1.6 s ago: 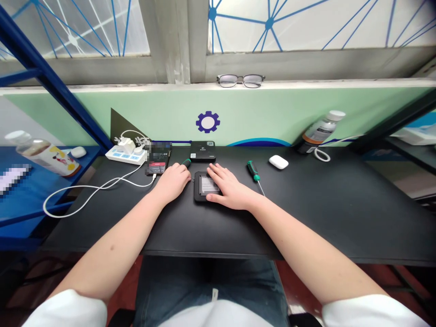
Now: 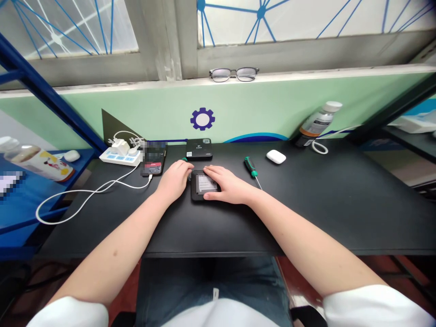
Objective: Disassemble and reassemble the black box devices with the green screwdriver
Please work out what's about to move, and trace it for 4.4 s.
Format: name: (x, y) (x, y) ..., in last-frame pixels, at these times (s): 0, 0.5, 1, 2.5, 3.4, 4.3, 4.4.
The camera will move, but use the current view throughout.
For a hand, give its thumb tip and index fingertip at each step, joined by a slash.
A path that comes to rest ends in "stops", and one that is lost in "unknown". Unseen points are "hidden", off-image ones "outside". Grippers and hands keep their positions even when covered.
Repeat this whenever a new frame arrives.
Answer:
left hand: (188, 170)/(192, 171) (188, 179)/(189, 182) (188, 179)/(189, 181) (189, 176)/(190, 179) (199, 189)/(200, 193) (190, 187)/(201, 190) (188, 186)/(200, 186)
right hand: (202, 198)/(200, 170) (204, 192)/(201, 165) (205, 186)/(201, 172) (221, 175)/(218, 180) (219, 177)/(218, 180) (224, 171)/(222, 173) (233, 160)/(233, 162)

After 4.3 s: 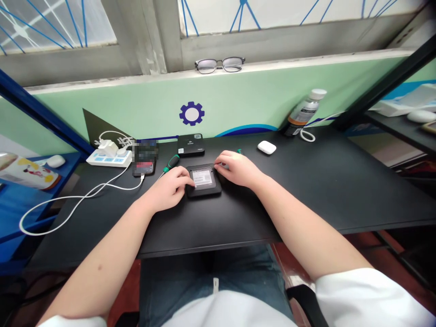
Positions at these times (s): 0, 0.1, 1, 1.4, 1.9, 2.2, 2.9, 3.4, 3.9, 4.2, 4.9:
black box device: (204, 181) (204, 181) (214, 180) (209, 182) (210, 182) (210, 183) (209, 186) stops
green and black screwdriver: (240, 153) (237, 153) (206, 157) (196, 160) (200, 167) (196, 171) (200, 175) (196, 178) (200, 175) (195, 178) (198, 175)
left hand: (184, 185)/(195, 186) (182, 183)/(194, 183) (206, 200)/(200, 168) (207, 199)/(204, 168) (208, 200)/(204, 168) (207, 200)/(205, 169) (205, 207)/(205, 170) (204, 208)/(203, 171) (205, 208)/(206, 170) (204, 207)/(203, 171) (201, 206)/(202, 172)
right hand: (216, 165)/(215, 167) (225, 154)/(225, 156) (209, 155)/(202, 136) (197, 164)/(189, 147) (205, 163)/(205, 155) (205, 170)/(200, 163) (198, 175)/(207, 168) (210, 169)/(196, 165) (197, 177)/(206, 170) (208, 171)/(195, 164) (200, 179)/(202, 171)

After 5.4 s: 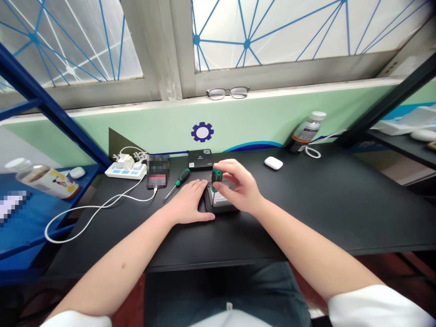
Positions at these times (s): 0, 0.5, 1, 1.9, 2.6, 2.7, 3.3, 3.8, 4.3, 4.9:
black box device: (221, 199) (229, 205) stops
green and black screwdriver: (216, 182) (222, 172) (219, 175) (219, 174) (220, 174) (217, 175) stops
left hand: (214, 217)/(210, 185) (219, 230)/(213, 189) stops
right hand: (216, 183)/(213, 167) (222, 173)/(223, 158) (221, 174)/(216, 160) (217, 172)/(218, 165) (215, 173)/(225, 168) (217, 172)/(220, 168) (217, 171)/(219, 164) (218, 172)/(214, 163) (215, 175)/(220, 167) (215, 176)/(218, 167)

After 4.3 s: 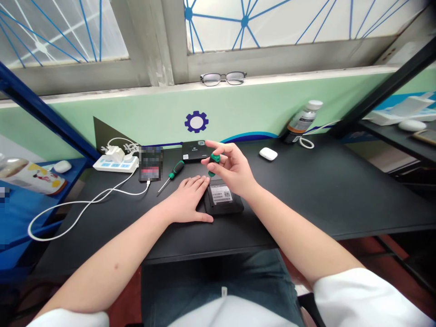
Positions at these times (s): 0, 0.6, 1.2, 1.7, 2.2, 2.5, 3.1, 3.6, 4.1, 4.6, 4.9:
green and black screwdriver: (213, 168) (212, 169) (241, 161) (233, 163) (232, 165) (233, 169) stops
left hand: (214, 220)/(210, 180) (213, 220)/(211, 179) (212, 220)/(216, 182) (208, 220)/(212, 182) stops
right hand: (209, 166)/(215, 158) (209, 167)/(212, 158) (236, 156)/(242, 144) (227, 163)/(232, 150) (226, 164)/(232, 151) (238, 161)/(231, 155) (241, 159)/(238, 157) (243, 156)/(239, 155) (243, 158)/(237, 158) (237, 158)/(237, 154) (235, 162)/(239, 157)

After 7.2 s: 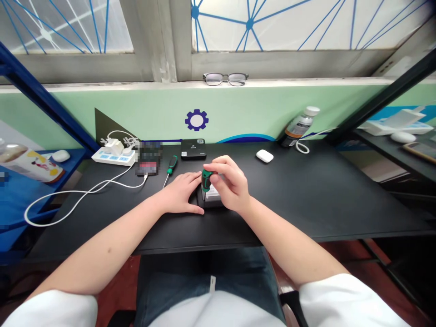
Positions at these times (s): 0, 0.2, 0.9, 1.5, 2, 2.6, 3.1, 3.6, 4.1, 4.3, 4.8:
black box device: (214, 194) (215, 194) (217, 193) (219, 199) (220, 199) (211, 190) (177, 171) (207, 172) (218, 168) (218, 156) (215, 145)
green and black screwdriver: (206, 183) (208, 183) (219, 164) (208, 169) (214, 169) (239, 161) (243, 169) stops
left hand: (204, 213)/(208, 178) (204, 213)/(208, 177) (204, 218)/(208, 180) (206, 224)/(210, 183) (206, 228)/(212, 182) (211, 209)/(206, 166) (189, 173)/(189, 156) (198, 182)/(190, 154) (189, 180)/(180, 164) stops
right hand: (210, 179)/(204, 170) (216, 174)/(208, 172) (218, 165)/(226, 150) (212, 166)/(207, 154) (213, 165)/(220, 157) (232, 163)/(236, 155) (191, 190)/(194, 158) (212, 191)/(201, 169) (222, 180)/(210, 163) (221, 167)/(211, 157) (220, 158)/(211, 149)

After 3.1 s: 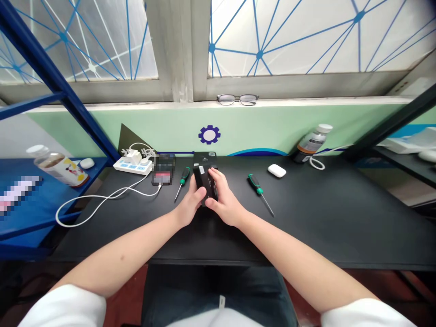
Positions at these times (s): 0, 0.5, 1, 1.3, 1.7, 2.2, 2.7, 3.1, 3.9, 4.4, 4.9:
black box device: (204, 183) (227, 184) (234, 181) (234, 170) (230, 160) (234, 161) stops
black box device: (205, 158) (205, 158) (205, 158) (205, 158) (205, 158) (204, 164) (203, 174) (213, 178) (224, 208) stops
green and black screwdriver: (258, 189) (258, 189) (258, 189) (258, 189) (258, 189) (258, 189) (258, 189) (257, 188) (257, 187) (226, 164) (218, 168)
left hand: (203, 185)/(202, 168) (210, 193)/(203, 167) (200, 191)/(192, 175) (199, 189)/(190, 174) (202, 189)/(190, 174) (198, 186)/(186, 170) (201, 183)/(193, 166) (211, 198)/(195, 161) (216, 233)/(223, 189) (214, 234)/(214, 185) (216, 231)/(214, 184)
right hand: (205, 201)/(207, 170) (223, 204)/(213, 181) (233, 193)/(221, 175) (232, 180)/(222, 170) (231, 171)/(222, 162) (200, 174)/(204, 170) (199, 190)/(195, 163) (215, 185)/(208, 147) (245, 188)/(249, 176) (223, 164)/(226, 148) (212, 173)/(213, 157)

